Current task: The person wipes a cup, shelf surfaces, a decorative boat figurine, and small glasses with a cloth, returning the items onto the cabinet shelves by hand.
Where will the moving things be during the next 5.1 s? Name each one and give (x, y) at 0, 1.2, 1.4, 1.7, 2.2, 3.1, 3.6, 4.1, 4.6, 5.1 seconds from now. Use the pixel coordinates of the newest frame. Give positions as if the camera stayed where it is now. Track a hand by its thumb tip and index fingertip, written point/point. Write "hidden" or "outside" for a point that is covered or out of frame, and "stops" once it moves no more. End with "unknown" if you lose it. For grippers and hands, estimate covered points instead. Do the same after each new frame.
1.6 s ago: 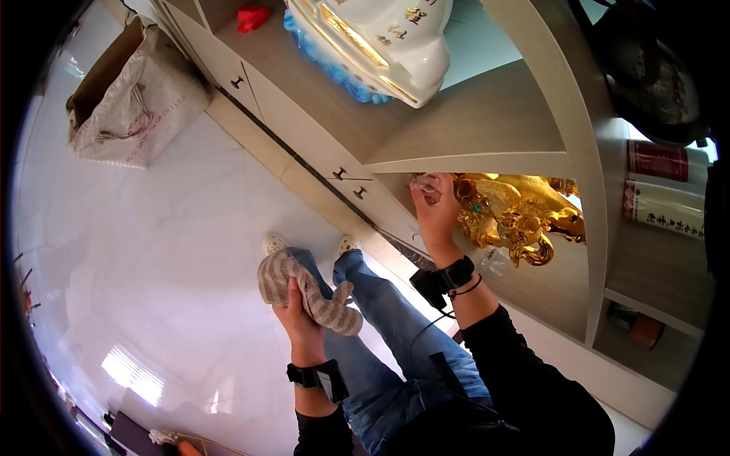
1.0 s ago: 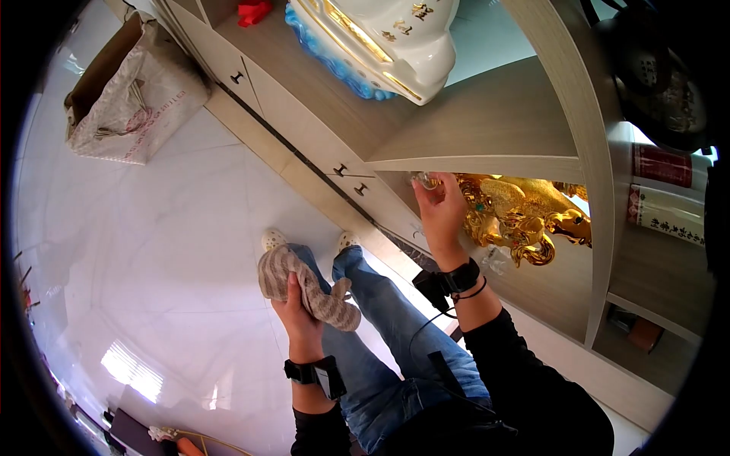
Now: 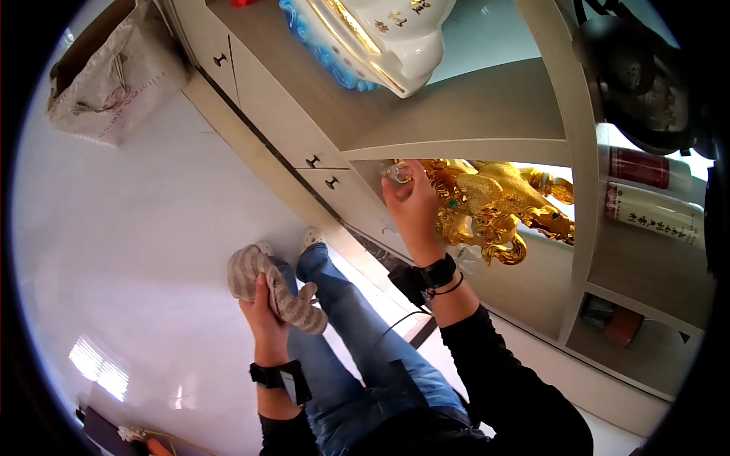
striped beige cloth: (269, 285) (302, 304) (309, 309) (311, 313) (302, 319) (312, 321) (308, 323) (308, 327) (339, 321) (382, 332)
small clear stemmed glass: (462, 260) (462, 260) (462, 260) (462, 260) (462, 260) (462, 260) (462, 260) (461, 261) (435, 295) (420, 330)
left hand: (257, 276)/(258, 264) (298, 294)/(295, 282) (302, 297)/(302, 286) (300, 301)/(299, 292) (293, 311)/(288, 298) (299, 311)/(297, 299) (299, 316)/(296, 303) (298, 319)/(293, 307) (340, 328)/(329, 304) (393, 344)/(376, 322)
right hand: (386, 184)/(407, 162) (492, 230)/(526, 222) (483, 228)/(519, 216) (473, 228)/(512, 210) (474, 229)/(512, 208) (489, 242)/(516, 228) (450, 276)/(478, 270) (461, 261)/(478, 260) (445, 301)/(460, 283) (437, 334)/(436, 298)

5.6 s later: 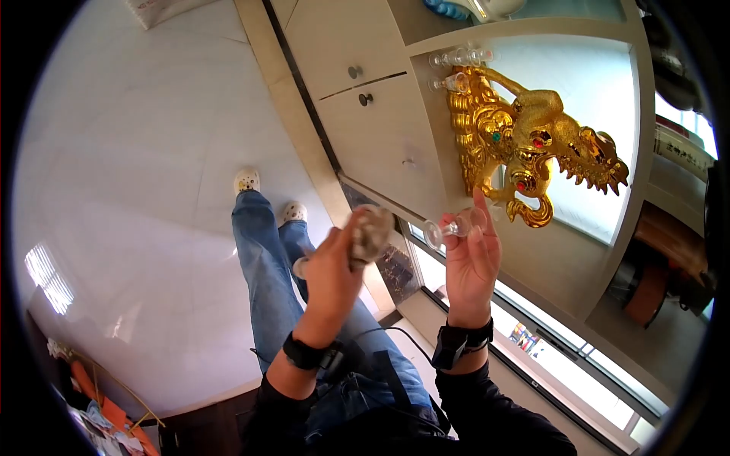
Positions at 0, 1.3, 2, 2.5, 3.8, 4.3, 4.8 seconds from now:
striped beige cloth: (367, 236) (371, 228) (357, 221) (358, 231) (357, 214) (288, 201) (276, 194)
small clear stemmed glass: (452, 227) (417, 250) (382, 260) (362, 281) (370, 249) (435, 173) (435, 159)
left hand: (365, 256)/(355, 215) (376, 244)/(363, 208) (368, 236)/(357, 214) (372, 249)/(360, 222) (368, 228)/(358, 210) (284, 190)/(283, 178) (266, 181)/(275, 173)
right hand: (478, 231)/(477, 191) (401, 255)/(415, 235) (369, 272)/(380, 252) (346, 281)/(371, 272) (358, 253)/(369, 235) (428, 184)/(432, 170) (433, 169)/(445, 162)

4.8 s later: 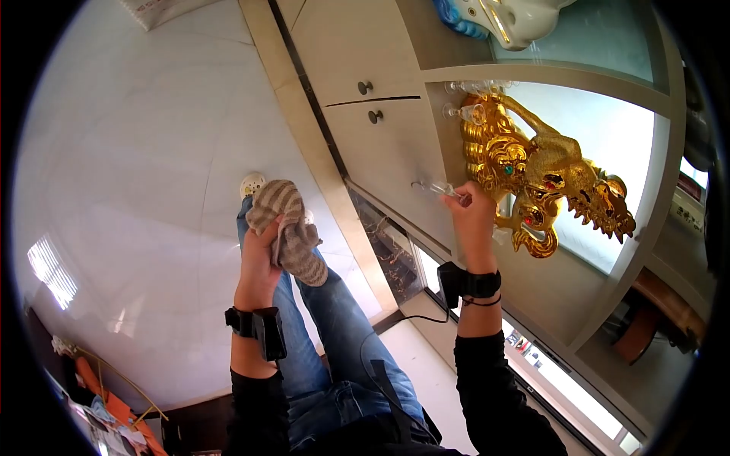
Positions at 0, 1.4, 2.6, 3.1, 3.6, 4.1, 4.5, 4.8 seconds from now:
striped beige cloth: (285, 227) (371, 286) (385, 266) (378, 267) (386, 249) (400, 277) (396, 280) (395, 282)
small clear stemmed glass: (445, 190) hidden hidden (399, 288) (416, 263) (406, 288) (394, 293) (398, 296)
left hand: (275, 215)/(283, 204) (372, 299)/(387, 264) (403, 282)/(385, 248) (376, 249)/(376, 239) (366, 245)/(382, 225) (381, 256)/(396, 243) (407, 312)/(408, 258) (406, 313)/(406, 272)
right hand: (442, 200)/(455, 193) (384, 292)/(380, 281) (400, 294)/(396, 285) (406, 298)/(403, 285) (431, 271)/(422, 273) (414, 288)/(414, 279) (403, 299)/(414, 289) (410, 298)/(425, 281)

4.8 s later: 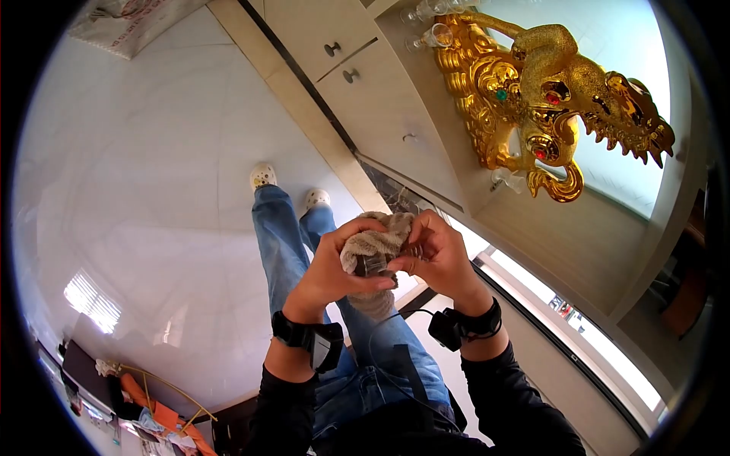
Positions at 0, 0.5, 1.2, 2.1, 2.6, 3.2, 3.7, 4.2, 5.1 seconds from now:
striped beige cloth: (373, 246) (369, 246) (360, 241) (362, 268) (354, 249) (358, 235) (364, 245) (378, 237) (280, 222)
small clear stemmed glass: (378, 263) (384, 258) (397, 243) (397, 263) (402, 262) (390, 266) (370, 282) (382, 269) (481, 164)
left hand: (391, 284)/(386, 234) (383, 282)/(379, 230) (359, 261)/(363, 241) (367, 290)/(377, 266) (365, 283)/(380, 269) (383, 287)/(362, 219) (388, 277)/(376, 247) (396, 265)/(387, 236) (297, 229)/(278, 200)
right hand: (391, 264)/(412, 243) (396, 264)/(417, 237) (400, 253)/(414, 242) (408, 263)/(408, 263) (417, 246)/(421, 265) (407, 235)/(395, 262) (387, 255)/(385, 242) (389, 272)/(388, 255) (463, 158)/(467, 164)

